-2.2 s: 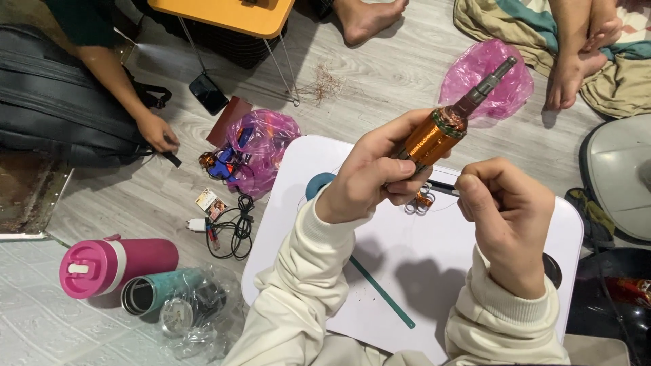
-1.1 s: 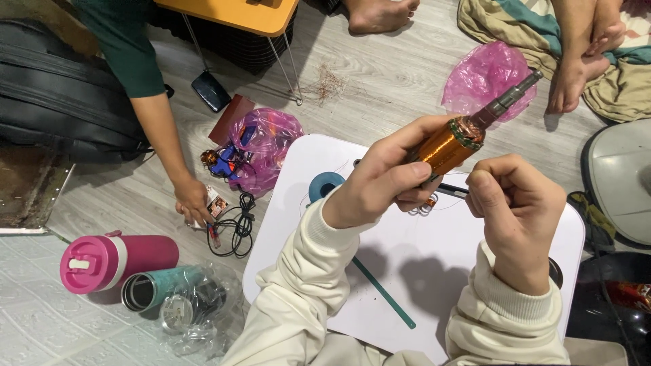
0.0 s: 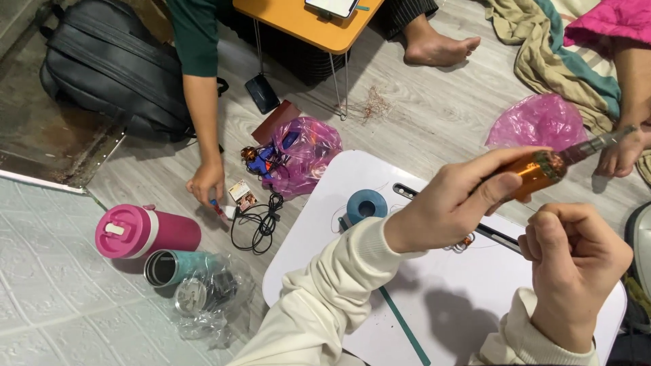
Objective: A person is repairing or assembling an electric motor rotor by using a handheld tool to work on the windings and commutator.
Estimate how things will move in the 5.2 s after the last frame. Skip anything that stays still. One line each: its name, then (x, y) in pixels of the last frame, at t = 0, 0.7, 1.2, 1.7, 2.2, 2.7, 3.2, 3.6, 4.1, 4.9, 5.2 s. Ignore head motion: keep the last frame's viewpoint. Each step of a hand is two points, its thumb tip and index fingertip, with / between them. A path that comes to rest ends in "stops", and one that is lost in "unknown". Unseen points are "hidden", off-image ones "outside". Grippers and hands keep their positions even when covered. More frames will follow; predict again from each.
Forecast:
copper-wound motor rotor: (532, 173) (526, 192) (526, 191) (542, 184) (529, 195) (536, 196) (540, 186) (535, 180) (536, 199) (539, 189) (536, 183)
left hand: (515, 181)/(540, 152) (535, 220)/(552, 193) (536, 217)/(551, 188) (533, 195)/(555, 168) (503, 214)/(549, 184) (517, 217)/(552, 179) (523, 205)/(550, 161) (517, 202)/(544, 151) (524, 214)/(550, 177) (526, 197)/(548, 152) (519, 193)/(544, 147)
right hand: (546, 211)/(538, 229) (542, 216)/(533, 238) (548, 214)/(537, 231) (547, 213)/(536, 229) (540, 220)/(532, 238) (546, 220)/(538, 235) (558, 227)/(545, 243) (549, 230)/(540, 245) (533, 227)/(527, 241) (554, 223)/(538, 233) (559, 228)/(542, 240)

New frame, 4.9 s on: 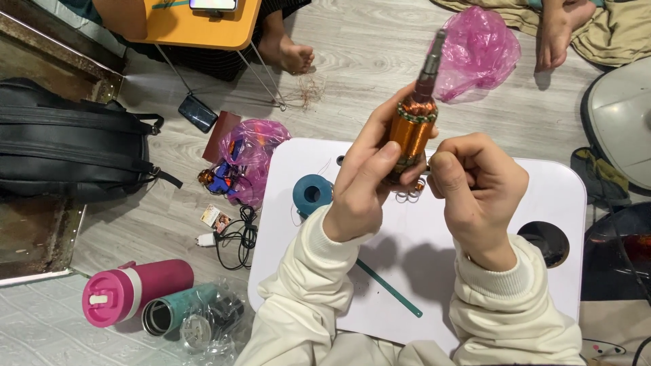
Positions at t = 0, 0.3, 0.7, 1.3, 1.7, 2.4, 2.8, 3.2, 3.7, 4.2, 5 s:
copper-wound motor rotor: (412, 128) (409, 123) (410, 126) (409, 122) (415, 128) (416, 131) (421, 135) (420, 136) (425, 130) (429, 126) (423, 130)
left hand: (393, 144)/(415, 86) (387, 143)/(411, 82) (389, 153)/(415, 93) (389, 144)/(412, 90) (393, 148)/(421, 93) (409, 156)/(424, 93) (401, 155)/(434, 96) (401, 152)/(429, 101) (416, 144)/(434, 94) (429, 144)/(431, 98) (402, 153)/(425, 90)

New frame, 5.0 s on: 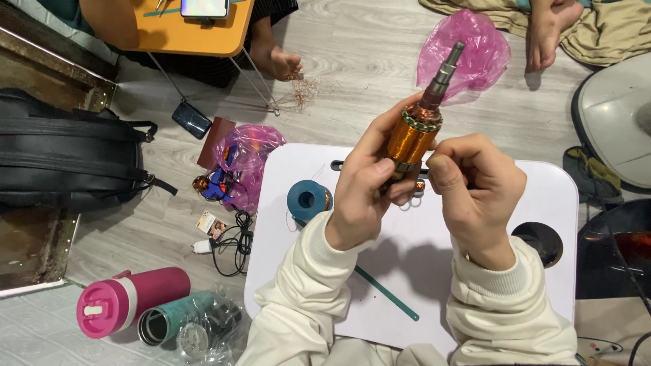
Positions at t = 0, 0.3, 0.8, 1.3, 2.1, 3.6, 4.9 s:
copper-wound motor rotor: (414, 138) (416, 138) (414, 141) (409, 150) (408, 155) (397, 152) (380, 154)
left hand: (393, 162)/(415, 99) (403, 159)/(423, 102) (401, 167)/(420, 104) (423, 173)/(415, 111) (397, 179)/(419, 128) (380, 170)/(416, 133) (376, 165)/(395, 152)
right hand: (441, 155)/(439, 167) (442, 160)/(444, 169) (442, 161)/(444, 170) (440, 161)/(441, 170) (433, 170)/(436, 175) (429, 171)/(429, 179) (411, 162)/(411, 174)

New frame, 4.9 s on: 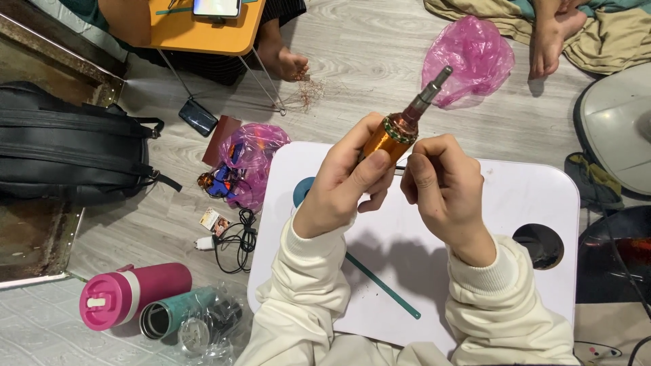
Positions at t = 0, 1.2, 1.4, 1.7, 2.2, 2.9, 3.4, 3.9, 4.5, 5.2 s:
copper-wound motor rotor: (389, 142) (403, 140) (405, 142) (405, 144) (403, 138) (405, 138) (402, 128) (406, 130) (396, 134) (378, 138)
small copper coil piece with metal loops: (411, 192) (411, 192) (411, 192) (411, 192) (411, 192) (411, 192) (411, 192) (411, 192) (399, 210) (386, 231)
left hand: (385, 152)/(402, 142) (410, 169)/(416, 119) (408, 174)/(421, 117) (408, 171)/(419, 119) (411, 159)/(417, 104) (404, 168)/(415, 113) (393, 150)/(401, 97) (404, 153)/(405, 101) (395, 158)/(394, 103) (378, 159)/(382, 108)
right hand: (418, 154)/(417, 166) (428, 158)/(430, 170) (427, 158)/(428, 167) (425, 157)/(427, 168) (425, 152)/(425, 163) (427, 156)/(429, 168) (424, 156)/(426, 171) (411, 164)/(416, 161) (416, 175)/(414, 183) (399, 185)/(402, 156)

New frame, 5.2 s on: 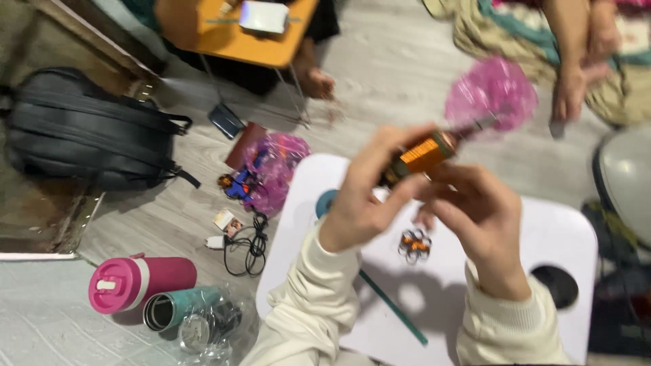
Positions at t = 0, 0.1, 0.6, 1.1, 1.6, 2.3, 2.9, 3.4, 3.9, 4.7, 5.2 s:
copper-wound motor rotor: (423, 155) (436, 164) (450, 158) (448, 159) (441, 151) (401, 148) (381, 148) (394, 164) (423, 168) (437, 156) (434, 159)
small copper coil piece with metal loops: (414, 245) (407, 246) (407, 246) (404, 247) (405, 245) (399, 248) (407, 243) (378, 241) (382, 257) (424, 234) (423, 236)
left hand: (422, 174)/(430, 128) (434, 184)/(445, 132) (444, 181)/(455, 125) (445, 181)/(455, 129) (436, 174)/(449, 124) (399, 170)/(406, 118) (377, 169)/(383, 117) (387, 188)/(402, 135) (414, 192)/(421, 141) (418, 180)/(432, 132) (438, 184)/(425, 132)
right hand: (432, 202)/(436, 176) (438, 197)/(448, 184) (464, 178)/(464, 184) (463, 180)/(468, 187) (454, 182)/(458, 191) (425, 189)/(423, 196) (406, 198)/(407, 210) (473, 195)/(475, 170) (440, 205)/(431, 199) (446, 184)/(451, 188) (445, 185)/(450, 193)

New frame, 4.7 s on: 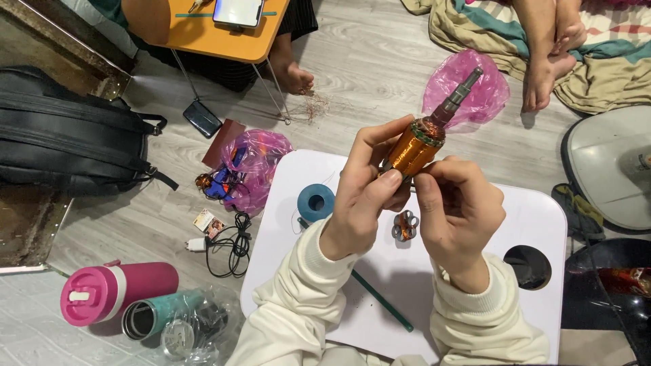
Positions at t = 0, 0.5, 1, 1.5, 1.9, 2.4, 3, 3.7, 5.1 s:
copper-wound motor rotor: (415, 148) (412, 152) (414, 157) (411, 161) (412, 163) (407, 175) (402, 174) stops
small copper coil piece with metal loops: (405, 226) (404, 228) (402, 226) (400, 226) (400, 224) hidden hidden hidden (389, 228)
left hand: (397, 173)/(409, 125) (416, 177)/(402, 126) (400, 178)/(424, 120) (392, 177)/(426, 128) (396, 184)/(422, 126) (398, 199)/(416, 139) (393, 199)/(410, 139) (396, 202)/(413, 144) (386, 192)/(413, 138)
right hand: (424, 176)/(430, 180) (424, 177)/(429, 185) (421, 182)/(428, 193) (418, 185)/(427, 194) (420, 186)/(429, 197) (418, 197)/(428, 203) (415, 191)/(425, 199) (413, 195)/(424, 205) (412, 189)/(423, 200)

